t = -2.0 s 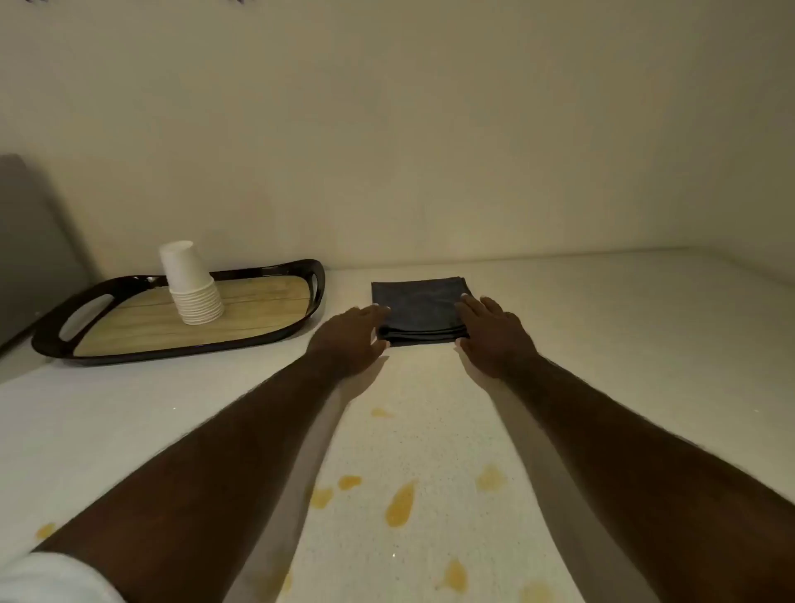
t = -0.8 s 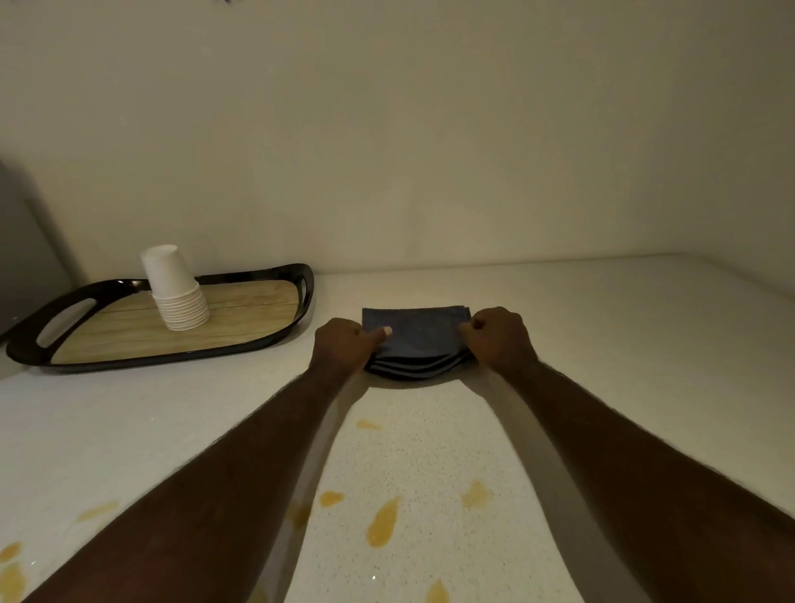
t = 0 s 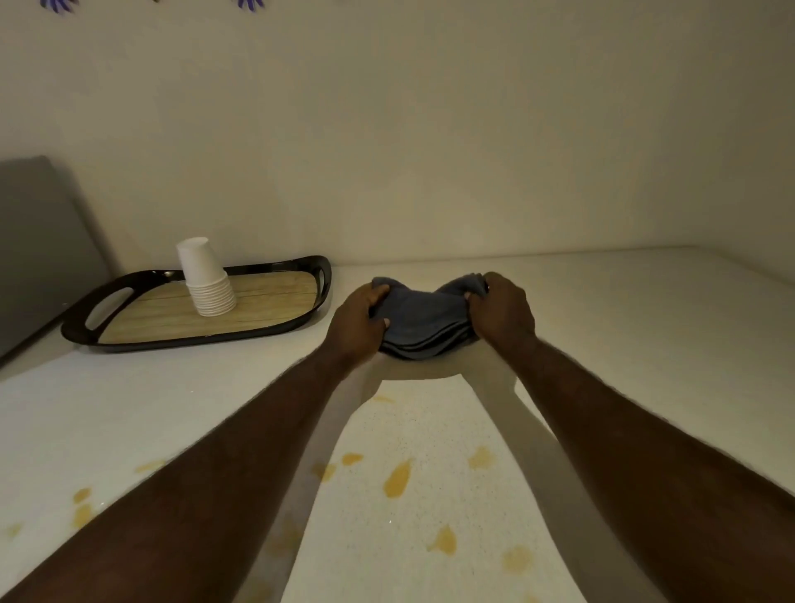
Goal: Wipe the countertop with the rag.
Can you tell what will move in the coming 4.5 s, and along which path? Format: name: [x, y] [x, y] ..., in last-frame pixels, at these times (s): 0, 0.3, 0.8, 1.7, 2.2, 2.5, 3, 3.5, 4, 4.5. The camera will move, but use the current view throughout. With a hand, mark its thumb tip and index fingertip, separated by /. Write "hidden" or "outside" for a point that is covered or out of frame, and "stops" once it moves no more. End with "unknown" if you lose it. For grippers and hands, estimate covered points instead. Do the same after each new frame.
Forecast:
dark gray folded rag: [426, 320] [392, 311] [193, 580] outside outside outside outside outside outside [200, 459]
left hand: [384, 323]/[383, 286] [337, 318]/[333, 268] outside/[103, 497] outside outside outside outside outside outside outside
right hand: [475, 292]/[478, 288] [454, 276]/[458, 277] [309, 496]/[331, 494] outside outside/[222, 562] outside outside outside outside [88, 491]/[191, 416]

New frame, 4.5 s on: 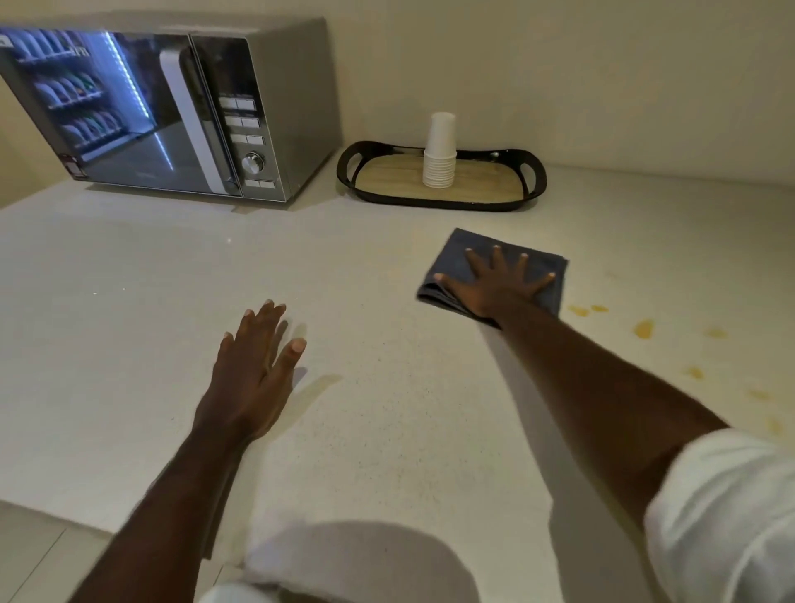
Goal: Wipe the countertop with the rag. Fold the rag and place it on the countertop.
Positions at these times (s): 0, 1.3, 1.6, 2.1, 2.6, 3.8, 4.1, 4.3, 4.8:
dark gray folded rag: [496, 279] [622, 402] [759, 466] [775, 408] [701, 346] [581, 438] [677, 468] [686, 459] [655, 445]
left hand: [297, 342]/[280, 303] [376, 380]/[372, 326] [422, 400]/[411, 343] [415, 397]/[404, 339] [431, 403]/[405, 335] [438, 413]/[409, 334] [438, 417]/[415, 346] [482, 403]/[459, 342] [592, 364]/[568, 350]
right hand: [433, 279]/[467, 253] [545, 400]/[576, 347] [665, 447]/[690, 387] [693, 396]/[716, 350] [635, 344]/[643, 302] [518, 460]/[527, 379] [602, 475]/[611, 395] [625, 457]/[621, 384] [706, 405]/[729, 392]

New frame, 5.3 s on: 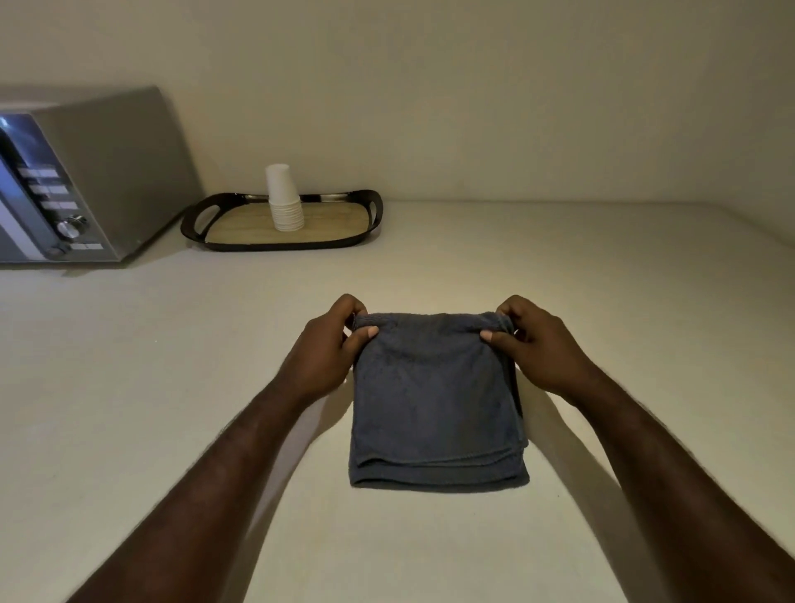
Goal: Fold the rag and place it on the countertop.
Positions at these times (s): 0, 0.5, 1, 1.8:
dark gray folded rag: [436, 398] [447, 284] [460, 236] [451, 245]
left hand: [373, 323]/[365, 325] [394, 231]/[385, 229] [423, 194]/[415, 192] [425, 245]/[414, 213]
right hand: [484, 331]/[499, 331] [501, 232]/[517, 232] [500, 200]/[510, 202] [475, 241]/[482, 221]

